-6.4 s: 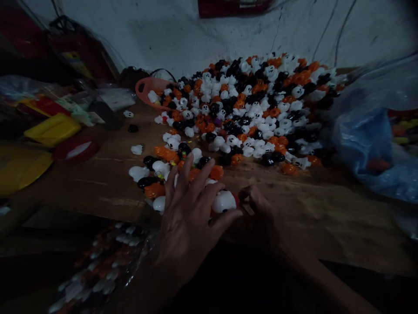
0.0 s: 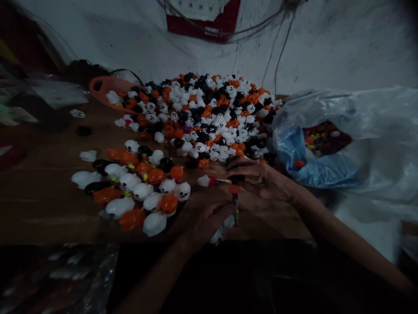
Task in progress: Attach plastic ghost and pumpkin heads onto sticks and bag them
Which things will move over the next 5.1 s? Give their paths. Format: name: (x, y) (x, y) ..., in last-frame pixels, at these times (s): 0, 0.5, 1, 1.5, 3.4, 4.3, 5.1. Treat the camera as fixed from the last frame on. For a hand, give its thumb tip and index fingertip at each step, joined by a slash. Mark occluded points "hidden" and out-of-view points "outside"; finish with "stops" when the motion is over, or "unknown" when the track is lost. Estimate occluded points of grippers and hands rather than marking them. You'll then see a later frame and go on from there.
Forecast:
black-headed toy stick: (236, 180) (223, 179) (228, 180) (224, 184) (197, 182) (195, 180) (198, 179)
white ghost toy stick: (209, 209) (211, 211) (210, 210) (201, 220) (196, 218) (208, 233) hidden
right hand: (241, 184)/(225, 176) (226, 201)/(221, 199) (219, 200)/(214, 194) (227, 203)/(227, 201) (193, 189)/(191, 191) (197, 196)/(192, 189) (232, 168)/(229, 166)

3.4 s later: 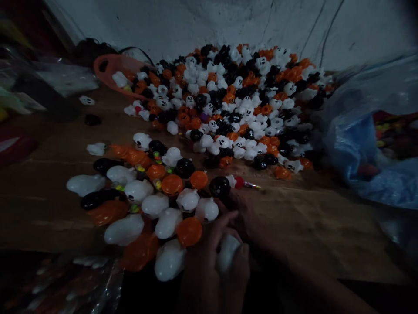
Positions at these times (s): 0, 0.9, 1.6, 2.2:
white ghost toy stick: (227, 251) (246, 277) hidden hidden
left hand: (240, 244)/(229, 215) (267, 279)/(264, 252) (256, 171)/(255, 169) (241, 267)/(227, 201)
right hand: (219, 201)/(214, 201) (222, 209)/(216, 199) (267, 170)/(261, 166) unknown

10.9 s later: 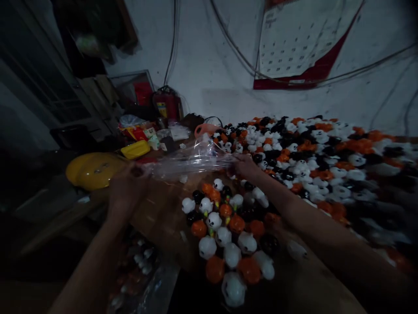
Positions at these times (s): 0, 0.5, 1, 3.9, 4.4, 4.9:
black rack of ghost and pumpkin sticks: (229, 237) (229, 237) (229, 237) outside outside outside
clear plastic bag: (193, 160) (197, 172) (194, 181) (232, 225) (238, 223) (239, 230)
left hand: (157, 171)/(150, 168) (178, 187)/(179, 191) (182, 224)/(184, 214) (202, 257)/(204, 255) (198, 286)/(205, 290) outside

